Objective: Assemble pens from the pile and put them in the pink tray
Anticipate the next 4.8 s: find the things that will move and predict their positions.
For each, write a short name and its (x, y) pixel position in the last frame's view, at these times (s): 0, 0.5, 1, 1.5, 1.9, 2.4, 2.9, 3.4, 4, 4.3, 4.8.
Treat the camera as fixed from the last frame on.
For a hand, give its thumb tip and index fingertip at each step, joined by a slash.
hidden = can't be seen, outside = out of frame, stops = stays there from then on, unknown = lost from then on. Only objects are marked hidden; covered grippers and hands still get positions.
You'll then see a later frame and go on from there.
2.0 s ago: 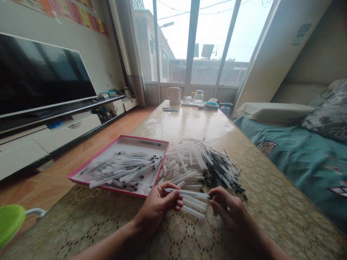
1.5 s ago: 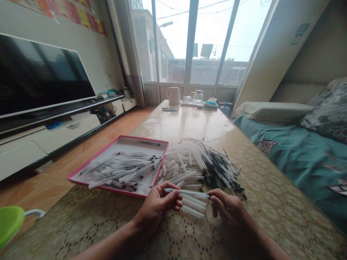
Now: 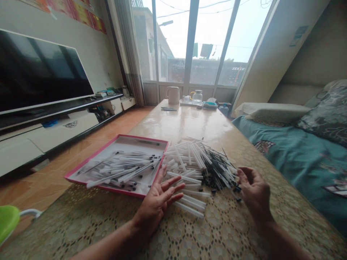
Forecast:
translucent white pen: hidden hidden hidden (194, 200) (196, 200) (197, 219) (215, 183) (194, 204) (192, 195) stops
left hand: (177, 187)/(168, 167) (183, 224)/(194, 225) (141, 170)/(143, 170) (183, 201)/(184, 205) (186, 204)/(189, 202) (195, 228)/(185, 225) (166, 175)/(167, 171) (195, 206)/(192, 198) (183, 192)/(181, 191) stops
right hand: (239, 170)/(240, 170) (229, 174)/(228, 167) (231, 176)/(228, 169) (211, 203)/(205, 187) (209, 204)/(206, 203) (201, 223)/(209, 226) (221, 189)/(219, 191) (203, 213)/(202, 217) (216, 199)/(224, 215) (214, 200)/(215, 205) (216, 197)/(219, 210)

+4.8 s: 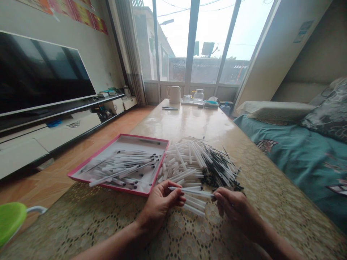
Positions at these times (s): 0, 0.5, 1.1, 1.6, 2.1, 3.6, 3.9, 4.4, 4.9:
translucent white pen: (191, 192) (191, 191) (191, 191) (190, 190) (190, 188) (181, 190) (181, 190) (181, 190) hidden
thin ink refill: hidden hidden hidden hidden hidden (233, 175) (234, 172) (248, 166) (242, 164)
left hand: (183, 190)/(180, 189) (183, 189)/(180, 189) (183, 189)/(180, 189) (181, 187)/(178, 188) (180, 186)/(177, 187) (162, 190)/(166, 193) (137, 169)/(139, 168) (141, 164)/(143, 166) (179, 185)/(180, 187)
right hand: (216, 196)/(219, 209) (214, 198)/(213, 202) (213, 198)/(212, 199) (216, 195)/(213, 198) (215, 190)/(211, 192) (234, 179)/(231, 177) (236, 177)/(233, 175) (252, 174)/(253, 169) (252, 175)/(246, 170)

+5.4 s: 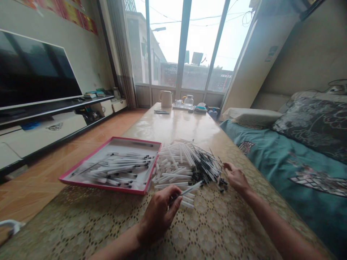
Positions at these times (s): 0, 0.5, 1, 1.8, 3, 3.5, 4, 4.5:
translucent white pen: (189, 190) (187, 191) (185, 192) (189, 205) (180, 187) stops
left hand: (181, 198)/(182, 200) (176, 198)/(182, 197) (177, 195)/(179, 194) (183, 205)/(176, 212) (175, 185)/(174, 186) stops
right hand: (227, 170)/(222, 164) (225, 169)/(222, 167) (196, 194)/(195, 200) (192, 209)/(201, 213) (203, 188)/(203, 201) (199, 190)/(199, 198) stops

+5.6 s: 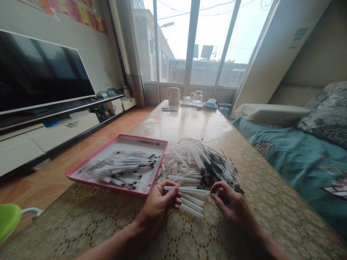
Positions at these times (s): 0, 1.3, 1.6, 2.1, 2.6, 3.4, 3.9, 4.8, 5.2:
translucent white pen: (188, 190) (195, 193) hidden hidden hidden hidden hidden hidden hidden
translucent white pen: hidden hidden hidden hidden (161, 171) (195, 206) (199, 213) (193, 202) (191, 193)
thin ink refill: hidden (214, 191) (206, 192) (207, 191) (204, 191) (210, 193) (210, 193) (210, 193) hidden
left hand: (181, 187)/(177, 189) (181, 190)/(178, 176) (188, 217)/(197, 212) (127, 169)/(131, 168) (152, 176)/(155, 178) (193, 210)/(188, 209) (195, 206)/(180, 225) (199, 206)/(194, 199) (187, 191)/(183, 191)
right hand: (212, 195)/(212, 194) (221, 184)/(219, 178) (213, 195)/(212, 198) (216, 194)/(214, 198) (213, 197)/(209, 193) (204, 211)/(206, 217) (204, 215)/(212, 222) (200, 207)/(201, 213) (215, 192)/(215, 207)

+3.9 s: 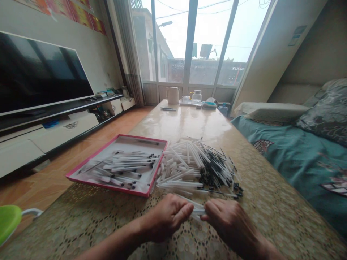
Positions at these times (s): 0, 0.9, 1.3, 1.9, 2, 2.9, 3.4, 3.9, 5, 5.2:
translucent white pen: (198, 212) (192, 201) (190, 192) (189, 190) (189, 191) (189, 190) stops
left hand: (194, 205)/(179, 223) (198, 204)/(194, 197) (186, 189)/(182, 190) (185, 187)/(180, 189) stops
right hand: (204, 214)/(211, 220) (199, 205)/(200, 212) (214, 191)/(214, 206) (211, 195)/(209, 198) (213, 193)/(213, 203) (211, 195)/(208, 194) (211, 194)/(209, 200) (210, 194)/(208, 196) (216, 187)/(214, 181) (214, 188)/(209, 189)

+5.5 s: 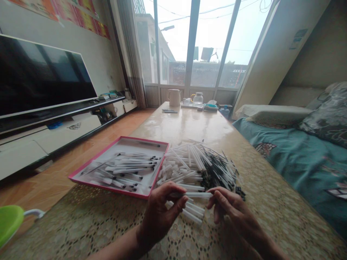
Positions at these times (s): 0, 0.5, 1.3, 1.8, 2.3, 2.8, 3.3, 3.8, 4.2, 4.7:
translucent white pen: (192, 195) (179, 180) hidden hidden hidden hidden hidden hidden hidden hidden
translucent white pen: hidden hidden hidden hidden hidden (130, 162) (196, 204) (199, 205) (199, 211) (216, 187)
thin ink refill: hidden (214, 183) (223, 198) (223, 198) (223, 198) (223, 198) (223, 198) (223, 198) (223, 198) hidden
left hand: (188, 199)/(185, 196) (176, 181)/(172, 179) (186, 197)/(188, 190) (150, 174)/(153, 174) (132, 168)/(135, 167) (138, 164)/(140, 163) (194, 208)/(196, 206) (194, 208)/(194, 205) (194, 211)/(187, 218) (181, 181)/(179, 192)
right hand: (215, 193)/(207, 195) (225, 187)/(223, 188) (235, 178)/(232, 174) (235, 183)/(231, 179) (234, 183)/(230, 179) (232, 184)/(228, 179) (209, 208)/(204, 205) (207, 211)/(206, 218) (202, 219)/(210, 224) (220, 194)/(222, 201)

